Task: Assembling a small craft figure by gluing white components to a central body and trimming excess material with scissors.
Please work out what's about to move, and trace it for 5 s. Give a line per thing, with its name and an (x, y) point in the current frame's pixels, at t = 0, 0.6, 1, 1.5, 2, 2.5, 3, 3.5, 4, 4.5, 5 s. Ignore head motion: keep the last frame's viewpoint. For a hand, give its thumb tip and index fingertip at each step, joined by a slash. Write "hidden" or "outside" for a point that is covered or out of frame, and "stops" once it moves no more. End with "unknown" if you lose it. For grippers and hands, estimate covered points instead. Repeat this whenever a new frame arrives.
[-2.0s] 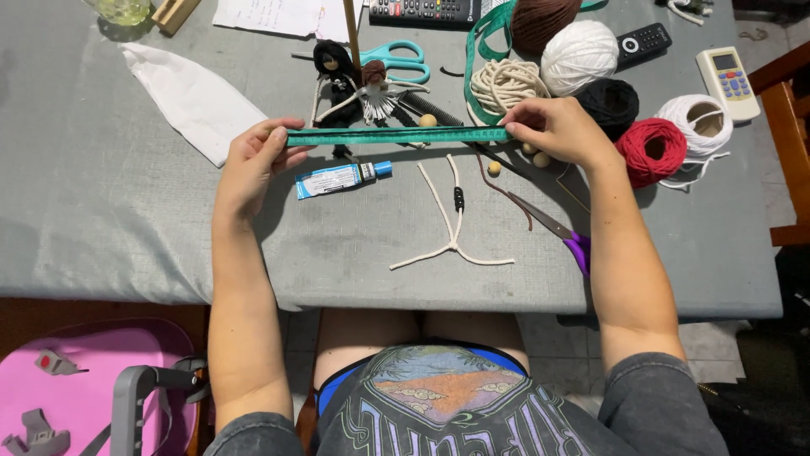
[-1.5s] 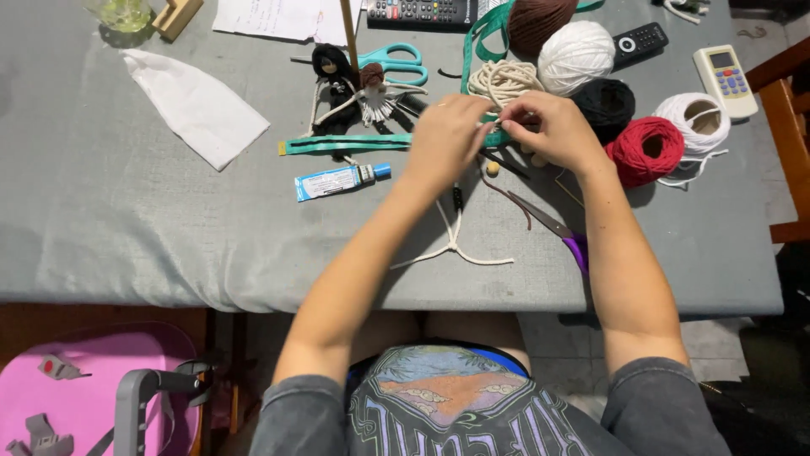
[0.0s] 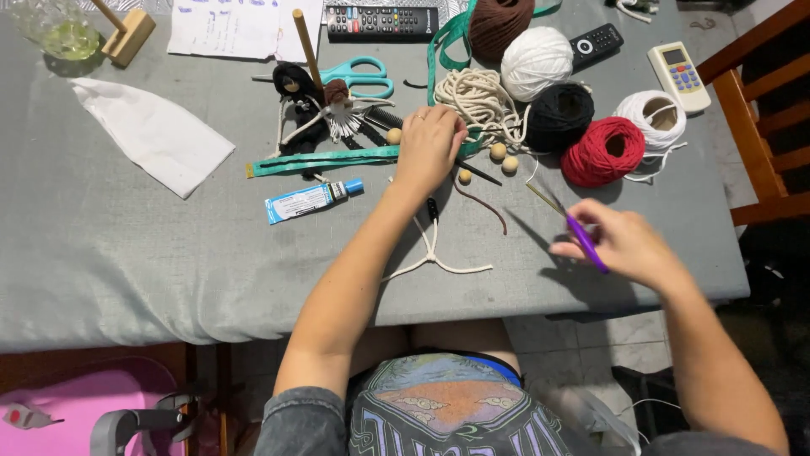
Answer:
purple-handled scissors: (572, 225) (493, 179) (537, 214) (543, 290) stops
length of black cord: (357, 157) (358, 157) (356, 158) (458, 176) (370, 164) (402, 148) (410, 187) (414, 149) (412, 164) (401, 194) (420, 153)
left hand: (464, 131)/(457, 132) (467, 134)/(458, 137) (463, 115)/(456, 115) (453, 108)/(455, 113) (263, 94)/(265, 97) (331, 128)/(334, 132) (406, 142)/(411, 139) (414, 146)/(409, 139) (416, 153)/(383, 137) (417, 168)/(411, 135) (380, 171)/(377, 161)
right hand: (558, 254)/(567, 234) (485, 161)/(485, 199) (517, 240)/(534, 218) (460, 207)/(490, 120) (461, 170)/(462, 196) (566, 122)/(534, 152) (417, 157)/(427, 146) (415, 153)/(434, 146) (433, 161)/(431, 137) (420, 158)/(423, 150) (462, 141)/(465, 134)

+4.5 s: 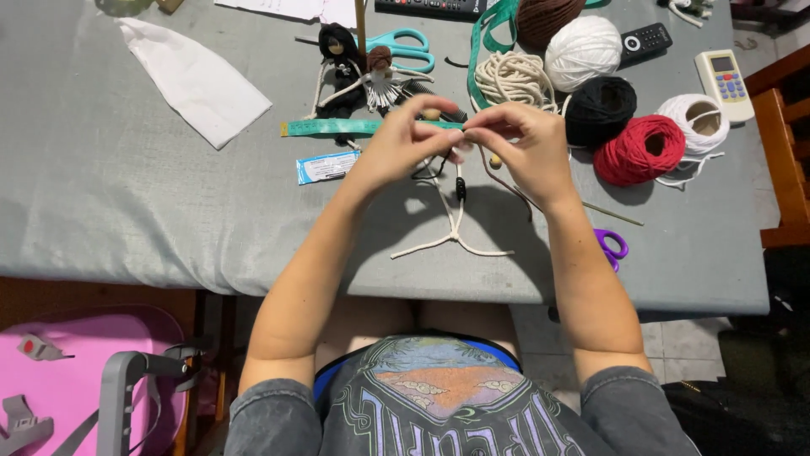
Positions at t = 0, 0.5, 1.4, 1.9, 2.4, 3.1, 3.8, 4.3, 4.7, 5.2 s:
length of black cord: (440, 167) (460, 131) (464, 151) (462, 158) (459, 165) (468, 170) (434, 177) (436, 170) (444, 164) (447, 160)
left hand: (461, 141)/(458, 108) (416, 145)/(415, 135) (419, 148)/(416, 152) (421, 159)/(421, 149) (414, 159)/(410, 156) (424, 179)/(425, 172) (424, 183)/(421, 177) (429, 182)/(428, 171) (454, 171)/(447, 179) (447, 169)/(444, 164)
right hand: (466, 132)/(469, 124) (505, 123)/(509, 117) (510, 139)/(513, 133) (501, 149)/(503, 145) (498, 155)/(501, 149) (524, 166)/(524, 158) (442, 182)/(449, 173) (441, 184)/(451, 175) (454, 180)/(457, 174) (455, 173)/(457, 161)

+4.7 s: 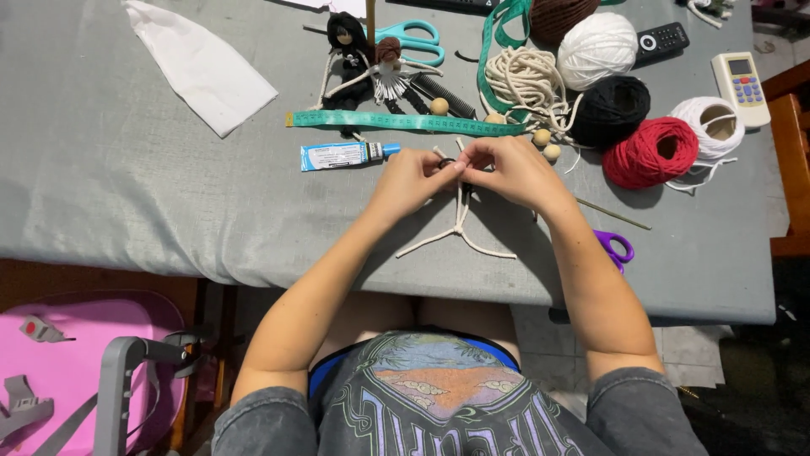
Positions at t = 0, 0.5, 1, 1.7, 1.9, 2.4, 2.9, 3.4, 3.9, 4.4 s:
length of black cord: (451, 161) (454, 157) (460, 162) (469, 162) (469, 171) (468, 171) (473, 165) (468, 156) (461, 154) (461, 161)
left hand: (461, 168)/(453, 176) (453, 167)/(450, 161) (459, 173)/(463, 161) (461, 158)/(460, 160) (465, 160)/(462, 162) (462, 159)/(460, 160) (465, 166)/(466, 160) (466, 159)/(461, 155) (465, 161)/(457, 152) (455, 162)/(453, 149)
right hand: (460, 177)/(463, 172) (461, 170)/(464, 158) (461, 172)/(466, 157) (481, 166)/(480, 158) (473, 184)/(475, 175) (470, 181)/(473, 175) (473, 174)/(475, 163) (468, 164)/(471, 159) (467, 163)/(463, 155) (463, 165)/(461, 162)

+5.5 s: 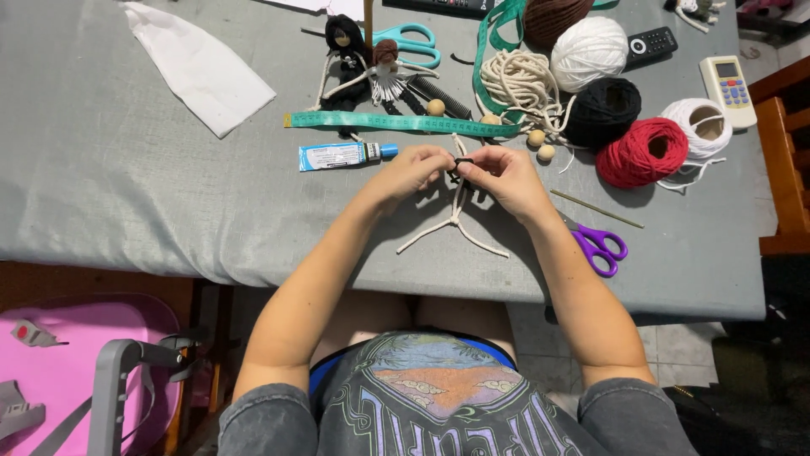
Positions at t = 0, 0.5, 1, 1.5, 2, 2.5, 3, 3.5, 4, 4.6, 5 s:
length of black cord: (458, 162) (451, 161) (440, 157) (442, 159) (436, 162) (438, 158) (440, 169) stops
left hand: (452, 162)/(453, 171) (417, 170)/(405, 184) (435, 166)/(434, 152) (426, 172)/(430, 170) (418, 168)/(418, 169) (427, 169)/(423, 166) (431, 170)/(425, 165) (434, 173)/(430, 164) (423, 176)/(422, 174) (422, 175)/(420, 170) (433, 168)/(435, 163)
right hand: (459, 168)/(462, 163) (460, 166)/(464, 161) (449, 167)/(452, 138) (455, 166)/(459, 149) (460, 157)/(457, 152) (452, 165)/(447, 150) (450, 173)/(454, 168) (470, 163)/(474, 159) (479, 170)/(482, 165) (478, 164)/(479, 157) (452, 174)/(451, 166)

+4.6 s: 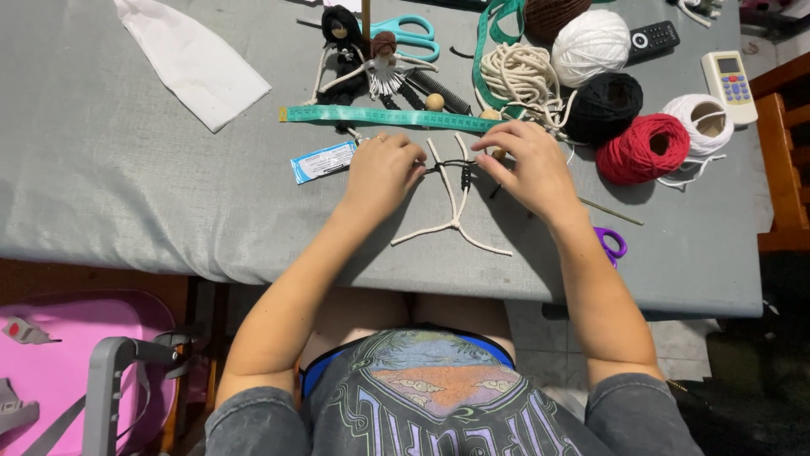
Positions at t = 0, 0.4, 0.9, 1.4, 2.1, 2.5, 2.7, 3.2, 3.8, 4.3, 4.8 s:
length of black cord: (444, 165) (443, 163) (436, 166) (445, 164) (444, 166) (442, 164) (438, 164) (430, 172) (441, 166) (433, 172) (431, 174)
left hand: (420, 170)/(419, 165) (432, 163)/(433, 158) (382, 133)/(382, 132) (435, 166)/(438, 160) (440, 168)/(437, 161) (434, 169)/(435, 163) (426, 175)/(421, 168) (420, 174)/(412, 175) (432, 174)/(433, 162) (428, 173)/(421, 171) (421, 175)/(414, 171)
right hand: (478, 160)/(479, 152) (451, 169)/(451, 161) (492, 125)/(485, 118) (453, 174)/(458, 154) (444, 175)/(459, 154) (450, 171)/(454, 155) (449, 160)/(447, 150) (434, 178)/(437, 168) (448, 167)/(449, 156) (441, 175)/(440, 167) (440, 174)/(440, 165)

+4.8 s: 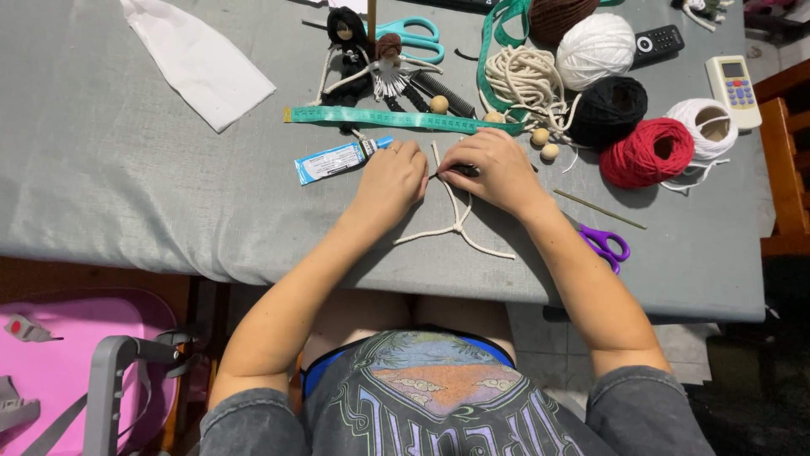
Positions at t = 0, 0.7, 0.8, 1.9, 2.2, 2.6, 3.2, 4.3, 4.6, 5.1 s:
length of black cord: (434, 175) (441, 170) (442, 170) (452, 173) (454, 168) (457, 171) (447, 180) (450, 171) (449, 171) (454, 162)
left hand: (424, 176)/(417, 172) (434, 171)/(425, 170) (433, 170)/(426, 168) (445, 185)/(442, 174) (447, 174)/(444, 173) (450, 170)/(446, 169) (446, 168)/(442, 169) (449, 164)/(445, 155) (440, 169)/(439, 170) (447, 190)/(444, 182)
right hand: (443, 175)/(444, 167) (451, 169)/(457, 163) (453, 169)/(460, 164) (459, 174)/(456, 158) (460, 175)/(458, 161) (469, 185)/(463, 175) (484, 183)/(482, 183) (451, 176)/(463, 167) stops

